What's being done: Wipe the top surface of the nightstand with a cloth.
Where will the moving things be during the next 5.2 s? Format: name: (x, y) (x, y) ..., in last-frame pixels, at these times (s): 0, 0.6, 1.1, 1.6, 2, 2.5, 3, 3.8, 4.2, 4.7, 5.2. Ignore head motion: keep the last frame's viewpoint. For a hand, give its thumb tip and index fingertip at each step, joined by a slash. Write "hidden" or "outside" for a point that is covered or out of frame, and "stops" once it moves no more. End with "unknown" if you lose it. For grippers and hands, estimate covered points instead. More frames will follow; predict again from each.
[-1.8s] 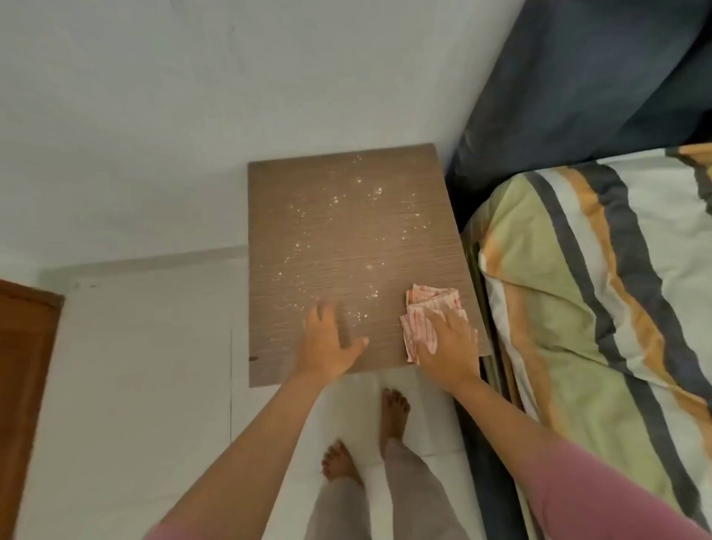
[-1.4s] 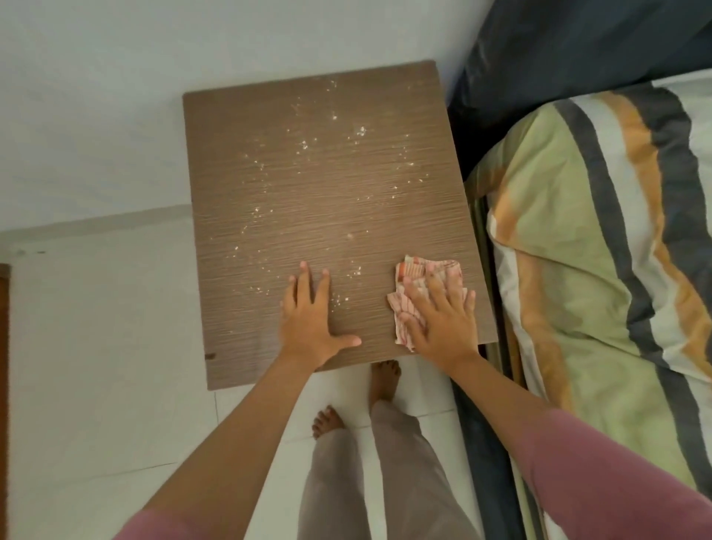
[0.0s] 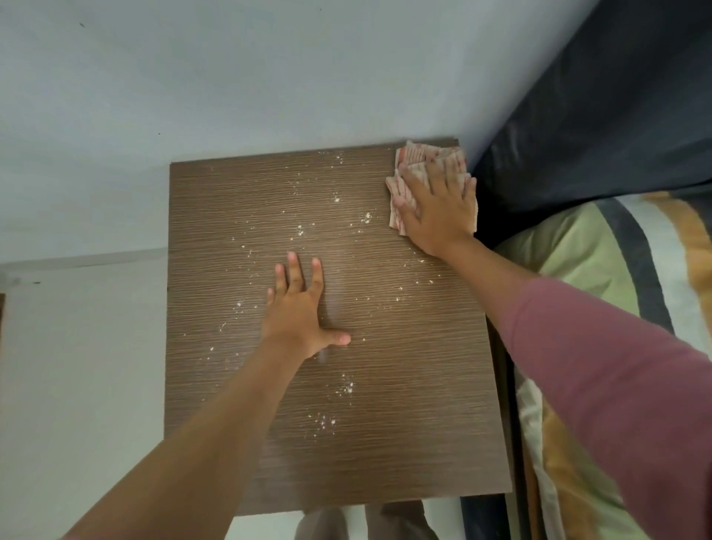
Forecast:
red and white striped cloth: (429, 186) (434, 286) (442, 396) (446, 445) (442, 516) (424, 377) (364, 172) (370, 215) (380, 293) (385, 375) (391, 418)
left hand: (350, 337)/(314, 253) (353, 330)/(311, 262) (325, 503)/(257, 430) (319, 494)/(258, 426) (321, 508)/(256, 442) (331, 452)/(276, 379) (330, 331)/(293, 246) (329, 325)/(294, 246) (320, 392)/(279, 335) (288, 482)/(228, 411) (287, 480)/(229, 407)
right hand: (400, 198)/(404, 165) (403, 299)/(407, 261) (414, 409)/(415, 367) (422, 457)/(417, 418) (447, 534)/(427, 504) (430, 379)/(415, 351) (371, 179)/(356, 156) (355, 235)/(344, 202) (361, 313)/(356, 275) (362, 394)/(362, 349) (366, 439)/(364, 391)

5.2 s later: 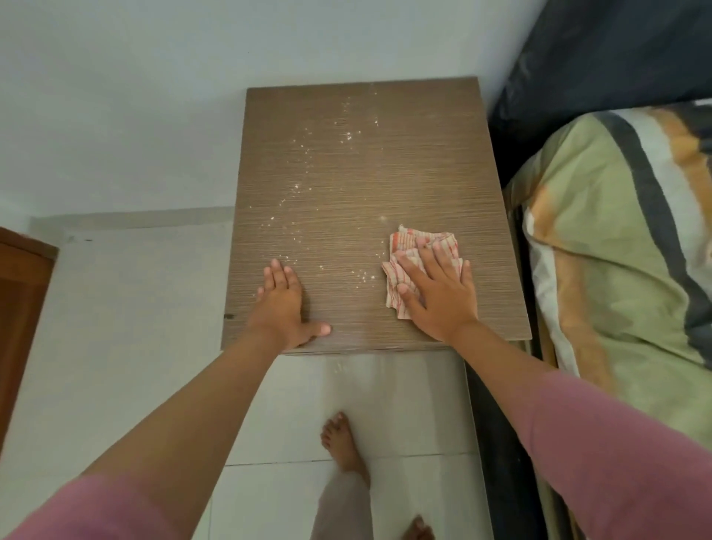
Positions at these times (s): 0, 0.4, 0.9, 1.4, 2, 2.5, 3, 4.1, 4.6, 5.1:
red and white striped cloth: (424, 269) (423, 302) (419, 366) (410, 209) (425, 97) (398, 101) (368, 106) (378, 240) (381, 284) (379, 322)
left hand: (330, 327)/(285, 263) (329, 327)/(284, 262) (334, 332)/(291, 282) (328, 276)/(287, 222) (319, 204)/(277, 138) (317, 204)/(275, 139) (319, 204)/(277, 139) (303, 328)/(248, 258) stops
right hand: (402, 284)/(400, 252) (401, 317)/(398, 285) (410, 351)/(404, 356) (409, 193)/(409, 203) (409, 95)/(413, 86) (379, 98)/(385, 82) (352, 114)/(347, 94) (357, 251)/(355, 223) (362, 293)/(355, 264) (372, 331)/(358, 311)

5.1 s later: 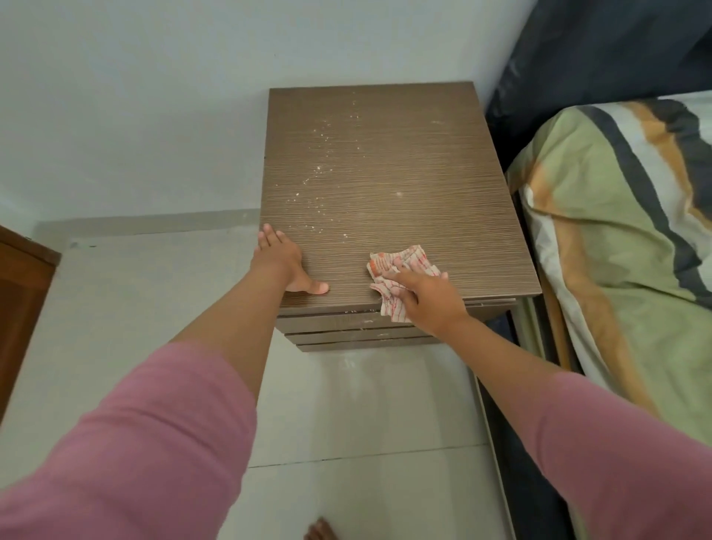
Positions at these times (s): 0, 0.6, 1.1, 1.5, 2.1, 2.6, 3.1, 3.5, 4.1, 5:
red and white striped cloth: (403, 281) (408, 270) (385, 120) (399, 100) (352, 102) (341, 104) (344, 123) (352, 170) (354, 222) (371, 314)
left hand: (329, 293)/(274, 229) (330, 290)/(273, 230) (335, 200)/(293, 151) (312, 136)/(298, 120) (307, 142)/(298, 126) (307, 144)/(298, 127) (306, 141)/(295, 132) (311, 244)/(277, 207) (308, 285)/(279, 228) (310, 285)/(275, 229)
right hand: (397, 288)/(382, 272) (400, 250)/(391, 253) (389, 113)/(378, 106) (389, 102)/(383, 91) (338, 105)/(329, 94) (341, 105)/(326, 98) (338, 131)/(328, 117) (343, 178)/(337, 161) (341, 232)/(336, 209) (366, 297)/(357, 290)

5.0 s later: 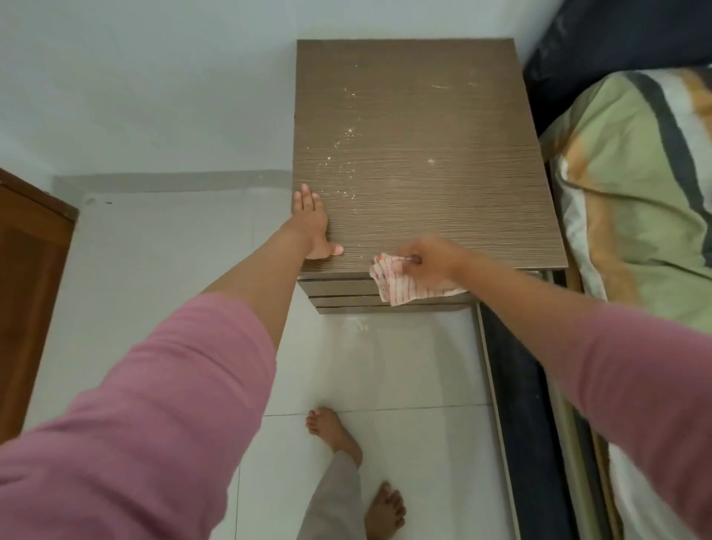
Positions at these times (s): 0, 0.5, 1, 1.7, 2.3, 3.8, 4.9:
red and white striped cloth: (403, 279) (392, 131) (443, 62) (365, 56) (347, 74) (361, 235) (366, 119)
left hand: (343, 250)/(309, 192) (346, 228)/(309, 163) (345, 146)/(319, 82) (345, 145)/(319, 81) (341, 160)/(309, 111) (313, 257)/(307, 179) (331, 225)/(313, 137)
right hand: (399, 263)/(389, 256) (391, 114)/(387, 117) (430, 64)/(438, 50) (347, 64)/(351, 41) (335, 84)/(326, 67) (347, 245)/(338, 227) (371, 105)/(366, 98)

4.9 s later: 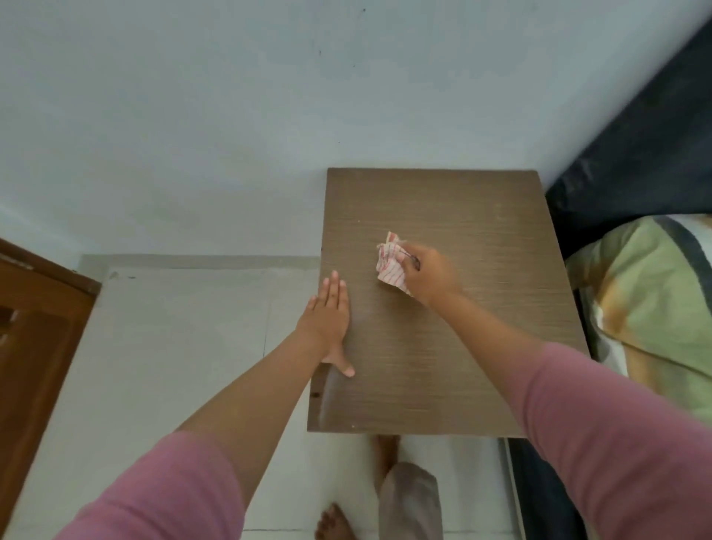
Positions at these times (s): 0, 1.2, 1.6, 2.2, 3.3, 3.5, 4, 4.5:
red and white striped cloth: (394, 264) (348, 186) (345, 188) (346, 222) (356, 342) (361, 366) (359, 413) (385, 369)
left hand: (354, 374)/(340, 278) (351, 282)/(337, 218) (336, 332)/(329, 258) (330, 335)/(321, 274) (322, 411)/(312, 355) (322, 412)/(312, 355) (320, 411)/(311, 357) (344, 404)/(327, 329)
right hand: (399, 254)/(394, 242) (335, 190)/(327, 173) (338, 200)/(329, 178) (332, 237)/(327, 216) (337, 363)/(334, 331) (341, 388)/(337, 356) (359, 436)/(340, 414) (397, 369)/(382, 342)

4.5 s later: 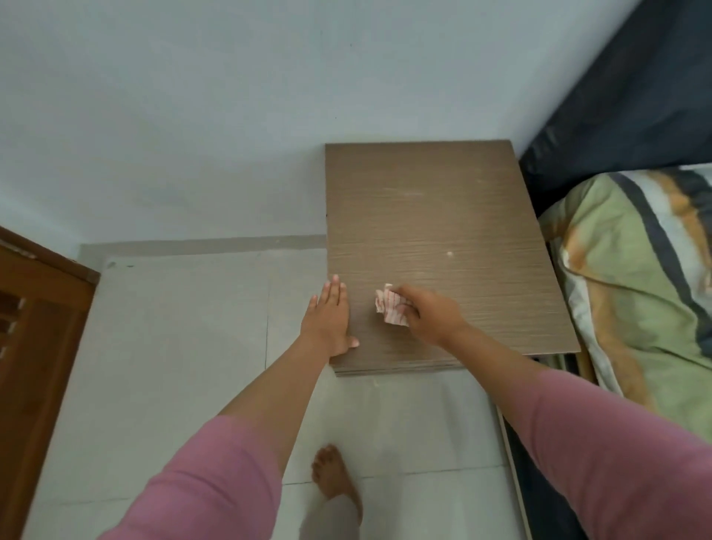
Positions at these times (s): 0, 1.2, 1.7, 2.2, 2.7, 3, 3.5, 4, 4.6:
red and white striped cloth: (393, 305) (372, 157) (449, 160) (506, 188) (504, 256) (514, 292) (520, 298) (506, 248) (544, 307)
left hand: (359, 340)/(339, 279) (391, 232)/(357, 195) (392, 233)/(358, 196) (393, 232)/(358, 194) (380, 301)/(343, 267) (375, 347)/(333, 300) (404, 354)/(364, 301) (425, 351)/(366, 301) (427, 354)/(368, 302)
right hand: (403, 304)/(389, 284) (362, 166)/(356, 150) (437, 171)/(440, 152) (490, 197)/(503, 178) (484, 265)/(498, 242) (491, 299)/(507, 277) (509, 312)/(513, 283) (494, 258)/(493, 240) (531, 317)/(533, 294)

